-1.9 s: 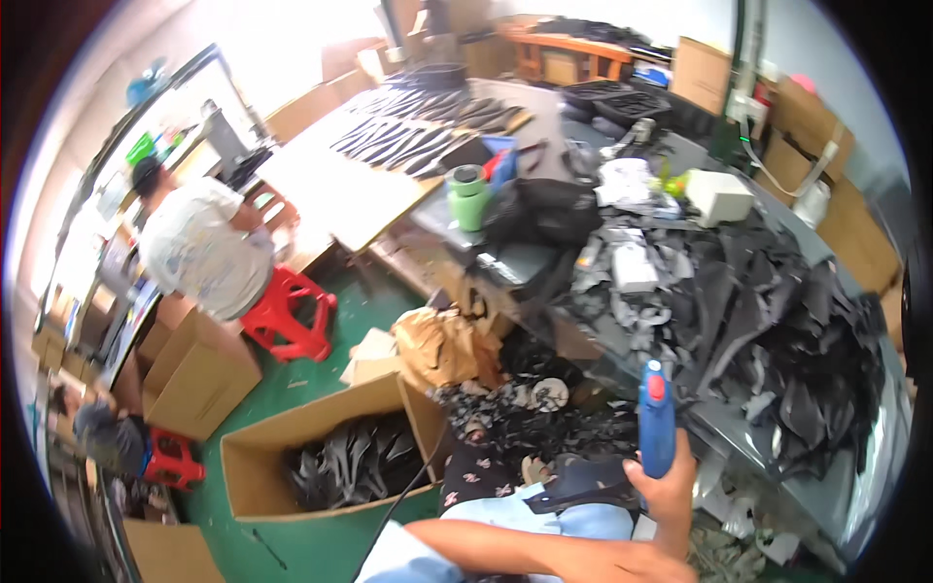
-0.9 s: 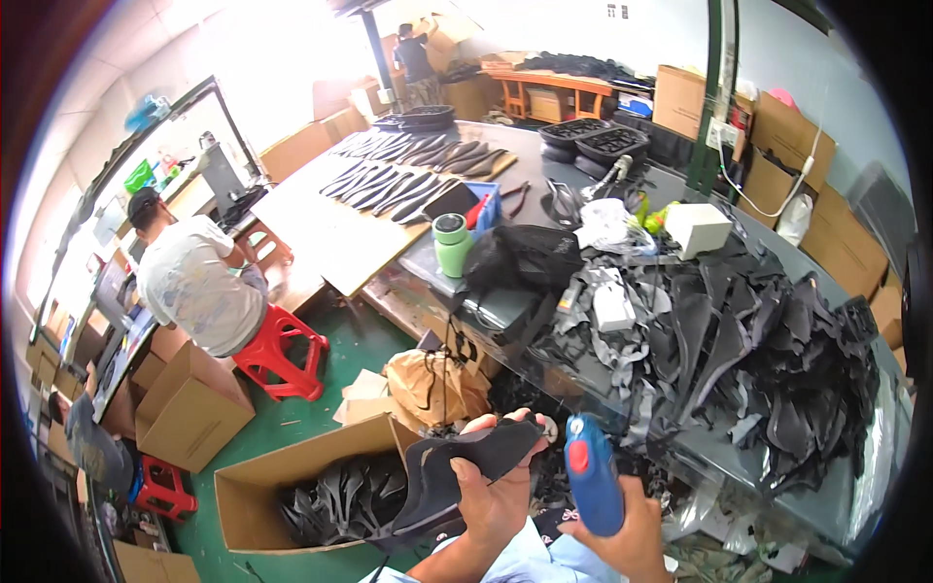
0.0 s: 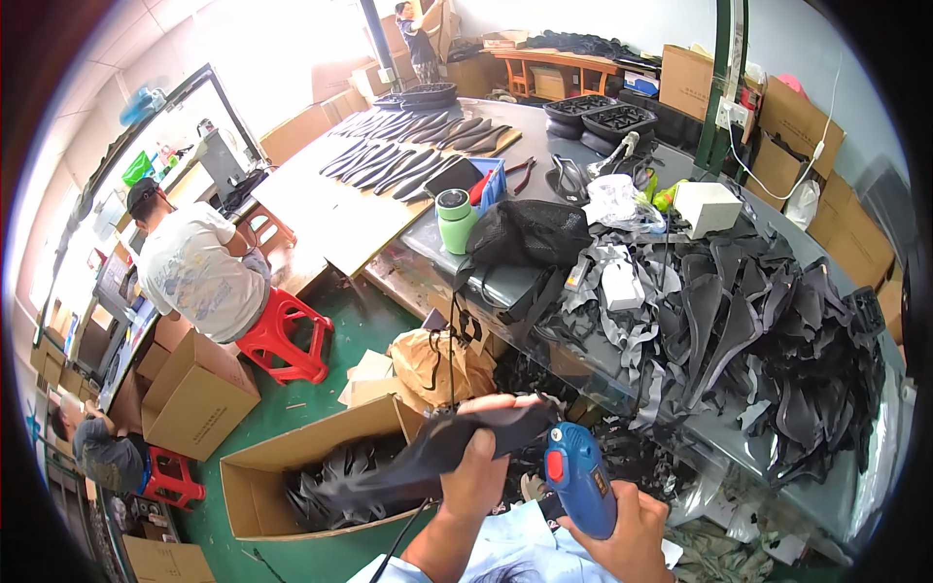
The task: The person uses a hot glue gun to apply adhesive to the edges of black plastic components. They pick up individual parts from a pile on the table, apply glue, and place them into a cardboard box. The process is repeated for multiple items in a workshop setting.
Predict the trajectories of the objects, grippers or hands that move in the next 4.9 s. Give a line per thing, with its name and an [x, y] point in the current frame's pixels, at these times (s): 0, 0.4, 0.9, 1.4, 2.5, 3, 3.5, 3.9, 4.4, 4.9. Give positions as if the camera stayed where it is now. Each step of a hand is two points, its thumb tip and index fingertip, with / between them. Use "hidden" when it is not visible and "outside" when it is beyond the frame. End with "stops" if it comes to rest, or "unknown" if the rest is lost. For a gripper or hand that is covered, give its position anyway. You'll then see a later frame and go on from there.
blue handheld electric tool with red switch: [580, 480] [581, 479] [578, 482] [582, 482] [592, 490] [568, 497] [591, 480] [602, 477] [594, 491] [566, 499]
black forked saddle-shaped piece: [445, 445] [444, 433] [437, 453] [429, 439] [508, 454] [466, 430] [463, 458] [440, 443] [423, 407] [435, 424]
left hand: [478, 438]/[502, 399] [517, 421]/[525, 399] [504, 432]/[501, 404] [525, 437]/[526, 411] [568, 485]/[572, 467] [522, 393]/[519, 364] [532, 433]/[531, 400] [542, 439]/[551, 415] [537, 457]/[549, 437] [550, 466]/[567, 443]
right hand: [566, 523]/[606, 485] [569, 523]/[611, 489] [560, 531]/[604, 493] [573, 523]/[608, 492] [566, 540]/[610, 500] [556, 543]/[594, 498] [574, 526]/[615, 491] [586, 527]/[629, 488] [609, 522]/[629, 498] [571, 536]/[601, 507]

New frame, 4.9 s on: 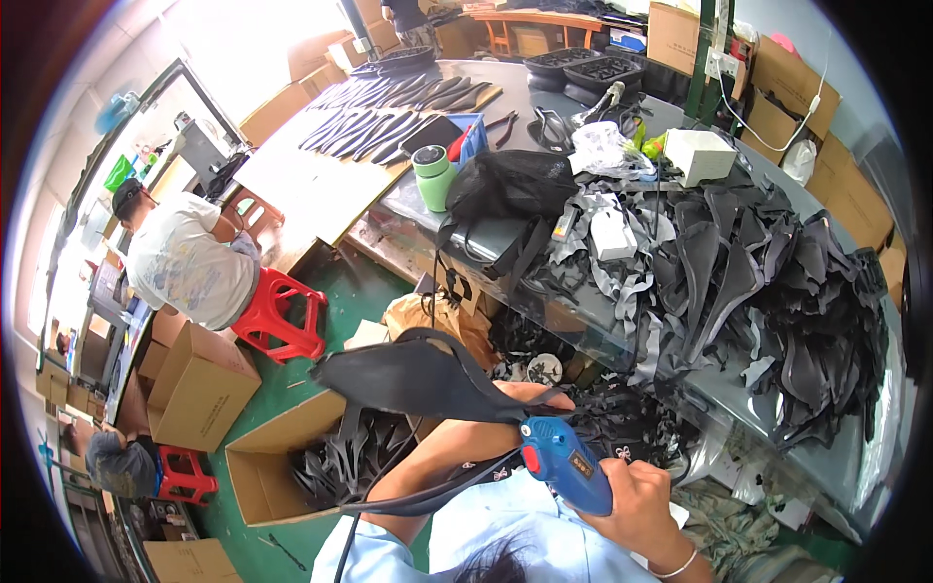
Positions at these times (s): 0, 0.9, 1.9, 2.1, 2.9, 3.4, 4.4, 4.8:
blue handheld electric tool with red switch: [566, 463] [571, 449] [564, 455] [561, 460] [686, 357] [595, 427] [591, 444] [575, 452]
black forked saddle-shaped piece: [423, 386] [456, 404] [487, 408] [497, 419] [563, 422] [473, 376] [456, 392] [456, 386]
left hand: [547, 427]/[564, 403] [485, 397]/[466, 365] [516, 417]/[530, 381] [522, 435]/[542, 399] [578, 450]/[596, 420] [478, 396]/[487, 358] [457, 398]/[479, 368] [509, 416]/[510, 394]
right hand: [572, 503]/[603, 472] [559, 495]/[597, 459] [572, 493]/[599, 465] [570, 494]/[595, 467] [636, 409]/[666, 389] [568, 475]/[616, 442] [596, 481]/[623, 453] [582, 487]/[609, 457]

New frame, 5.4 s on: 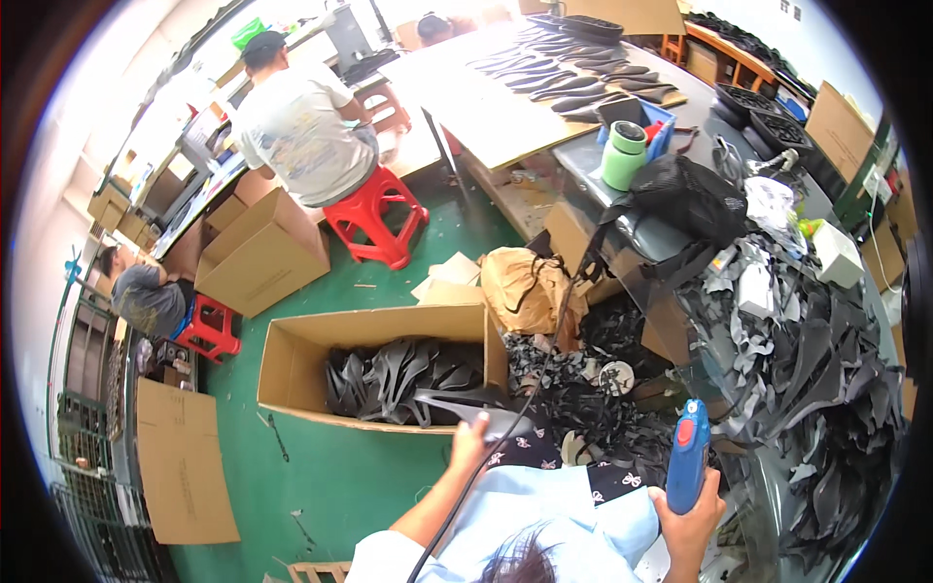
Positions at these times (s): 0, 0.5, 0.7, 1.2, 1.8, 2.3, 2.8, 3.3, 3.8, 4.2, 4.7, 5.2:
blue handheld electric tool with red switch: [688, 458] [672, 454] [683, 461] [727, 489] [750, 437] [647, 467] [649, 475] [643, 483] [691, 461] [775, 429] [719, 451] [680, 471]
black forked saddle-shaped piece: [813, 372] [813, 372] [813, 372] [817, 373] [686, 445] [648, 378] [636, 393] [634, 407] [661, 441] [718, 477] [654, 418] [634, 437]
left hand: [479, 416]/[478, 417] [557, 426]/[560, 430] [689, 411]/[689, 418] [773, 414]/[762, 407] [649, 432]/[668, 436] [572, 447]/[634, 383] [558, 459]/[615, 398] [553, 475]/[614, 400] [604, 463]/[621, 418] [644, 494]/[655, 482] [664, 416]/[701, 378] [644, 436]/[665, 366]
right hand: [651, 499]/[693, 475] [640, 494]/[683, 474] [652, 494]/[693, 481] [692, 502]/[724, 499] [713, 467]/[745, 456] [614, 511]/[668, 482] [611, 522]/[671, 494] [605, 533]/[661, 498] [644, 509]/[706, 480] [722, 469]/[758, 448] [664, 497]/[721, 472] [634, 520]/[699, 488]

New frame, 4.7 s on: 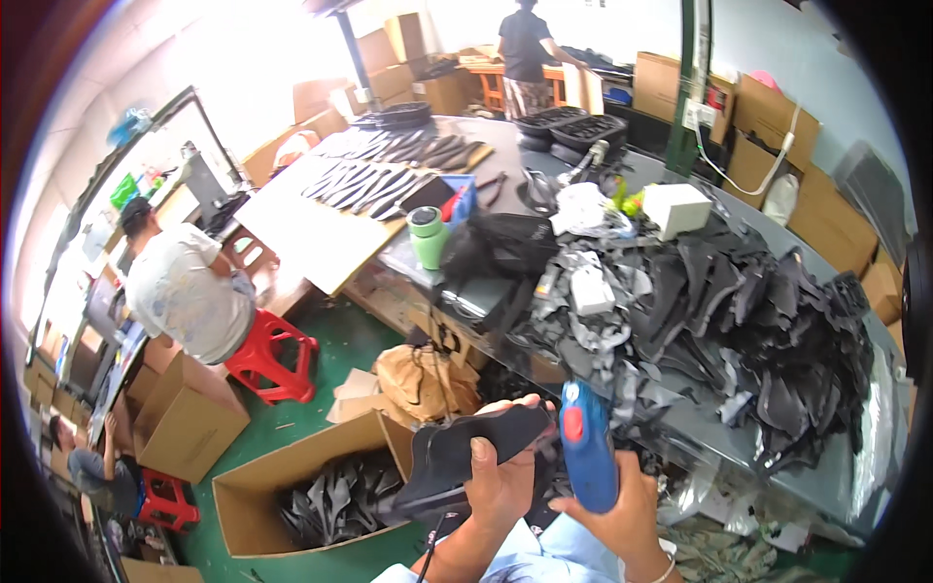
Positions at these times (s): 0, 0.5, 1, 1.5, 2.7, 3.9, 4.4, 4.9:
blue handheld electric tool with red switch: [588, 447] [550, 480] [561, 477] [561, 479] [544, 493] [572, 476] [564, 486] [580, 488]
black forked saddle-shaped piece: [459, 452] [433, 471] [412, 442] [410, 448] [446, 397] [433, 455] [427, 478] [416, 450]
left hand: [472, 447]/[510, 403] [453, 468]/[465, 409] [469, 429]/[484, 400] [470, 429]/[468, 395] [518, 454]/[527, 430] [480, 419]/[475, 393] [497, 450]/[499, 419] [502, 456]/[513, 435]
right hand: [551, 506]/[603, 463] [531, 534]/[576, 486] [546, 524]/[590, 486] [549, 519]/[588, 487] [538, 539]/[573, 501] [550, 530]/[590, 490] [551, 534]/[590, 496] [580, 528]/[611, 494]

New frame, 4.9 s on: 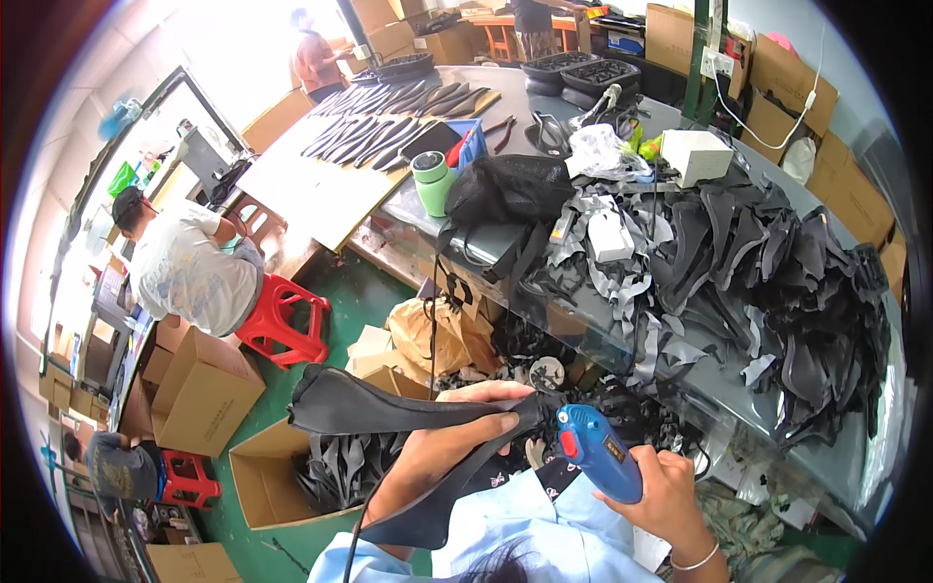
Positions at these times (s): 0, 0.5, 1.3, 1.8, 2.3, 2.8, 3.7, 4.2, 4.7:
blue handheld electric tool with red switch: [598, 453] [577, 466] [566, 453] [561, 456] [563, 449] [556, 460] [618, 393] [633, 394] [635, 375]
black forked saddle-shaped piece: [415, 415] [393, 395] [426, 393] [443, 420] [451, 418] [483, 420] [518, 489] [497, 381] [500, 432]
left hand: [514, 419]/[526, 395] [518, 439]/[533, 419] [448, 389]/[437, 345] [478, 409]/[450, 379] [494, 415]/[477, 376] [508, 430]/[521, 387] [563, 465]/[589, 449] [499, 394]/[519, 357] [521, 439]/[544, 409]
right hand: [596, 497]/[631, 461] [600, 495]/[618, 474] [570, 498]/[600, 465] [548, 508]/[591, 467] [569, 489]/[597, 457] [564, 499]/[592, 469] [593, 452]/[629, 410] [591, 451]/[646, 410] [602, 432]/[640, 393]

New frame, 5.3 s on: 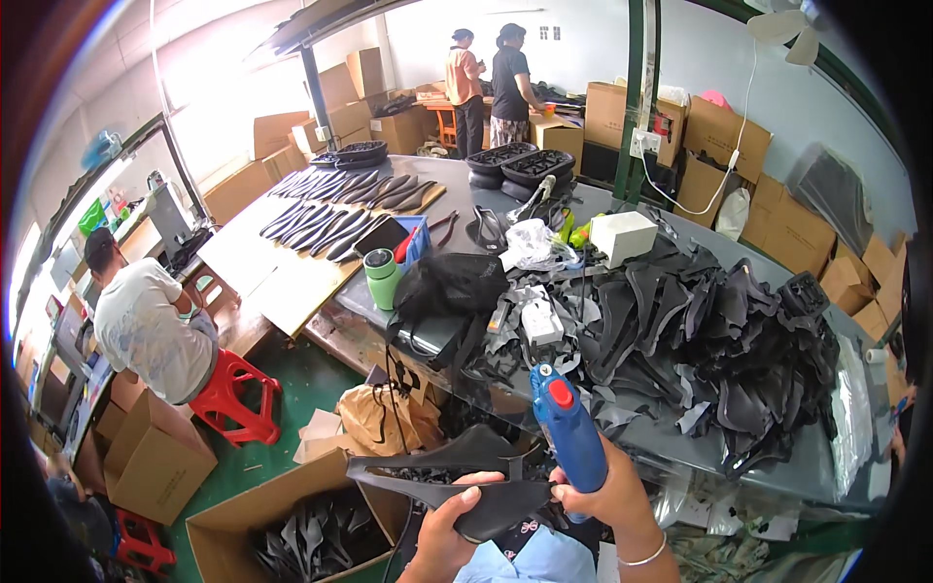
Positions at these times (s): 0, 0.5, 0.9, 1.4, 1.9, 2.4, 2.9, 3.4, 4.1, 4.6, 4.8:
blue handheld electric tool with red switch: [569, 430] [537, 476] [511, 495] [531, 495] [523, 508] [555, 484] [565, 470] stops
black forked saddle-shaped piece: [474, 491] [404, 470] [391, 490] [395, 477] [383, 472] [475, 501] [348, 543] hidden hidden hidden hidden
left hand: [468, 491]/[494, 475] [396, 476]/[411, 442] [396, 497]/[403, 459] [392, 492]/[410, 460] [397, 482]/[415, 458] [500, 526]/[498, 514] [349, 540]/[350, 542] [501, 545]/[508, 537] outside outside outside
right hand: [555, 492]/[564, 451] [517, 530]/[560, 484] [501, 544]/[538, 500] [517, 538]/[552, 499] [537, 541]/[554, 510] [537, 528]/[570, 493] [552, 513]/[576, 483] [542, 510]/[577, 480] [542, 514]/[579, 492] stops

